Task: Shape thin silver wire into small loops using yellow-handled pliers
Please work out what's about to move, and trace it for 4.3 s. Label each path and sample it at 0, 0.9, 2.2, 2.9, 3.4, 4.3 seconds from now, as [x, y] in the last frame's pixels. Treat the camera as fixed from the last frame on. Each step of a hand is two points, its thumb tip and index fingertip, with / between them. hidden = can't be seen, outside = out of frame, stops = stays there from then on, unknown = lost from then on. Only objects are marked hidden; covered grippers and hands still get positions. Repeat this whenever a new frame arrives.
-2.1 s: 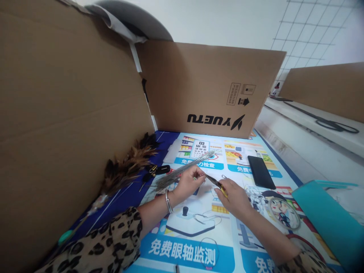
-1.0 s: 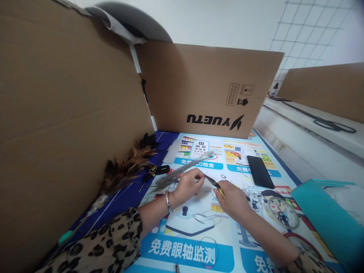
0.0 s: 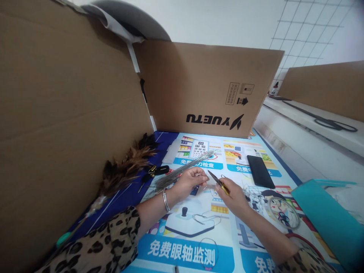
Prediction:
yellow-handled pliers: [220, 183] [220, 183] [224, 182] [223, 182] [227, 188] [227, 195]
left hand: [207, 178]/[205, 177] [203, 173]/[208, 178] [202, 171]/[210, 176] [204, 173]/[210, 176] [201, 168]/[203, 172] [202, 169]/[205, 174]
right hand: [219, 188]/[218, 185] [218, 188]/[217, 185] [221, 185]/[220, 184] [220, 185]/[219, 183] [228, 192]/[229, 190] [232, 200]/[233, 197]

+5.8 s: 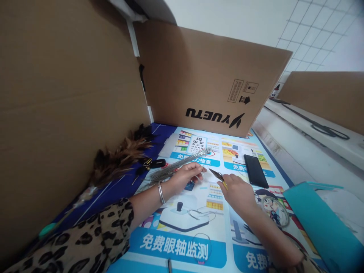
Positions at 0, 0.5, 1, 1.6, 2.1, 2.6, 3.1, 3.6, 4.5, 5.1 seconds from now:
left hand: [202, 168]/[205, 172] [202, 170]/[205, 173] [199, 167]/[201, 172] [202, 170]/[203, 174] [199, 166]/[202, 167] [199, 167]/[203, 168] [201, 170]/[205, 171] [201, 168]/[205, 171] [205, 175]/[205, 174] [205, 172]/[204, 177]
right hand: [221, 182]/[224, 180] [220, 183]/[223, 183] [216, 185]/[218, 188] [218, 184]/[219, 187] [220, 182]/[221, 183] [219, 183]/[220, 179] stops

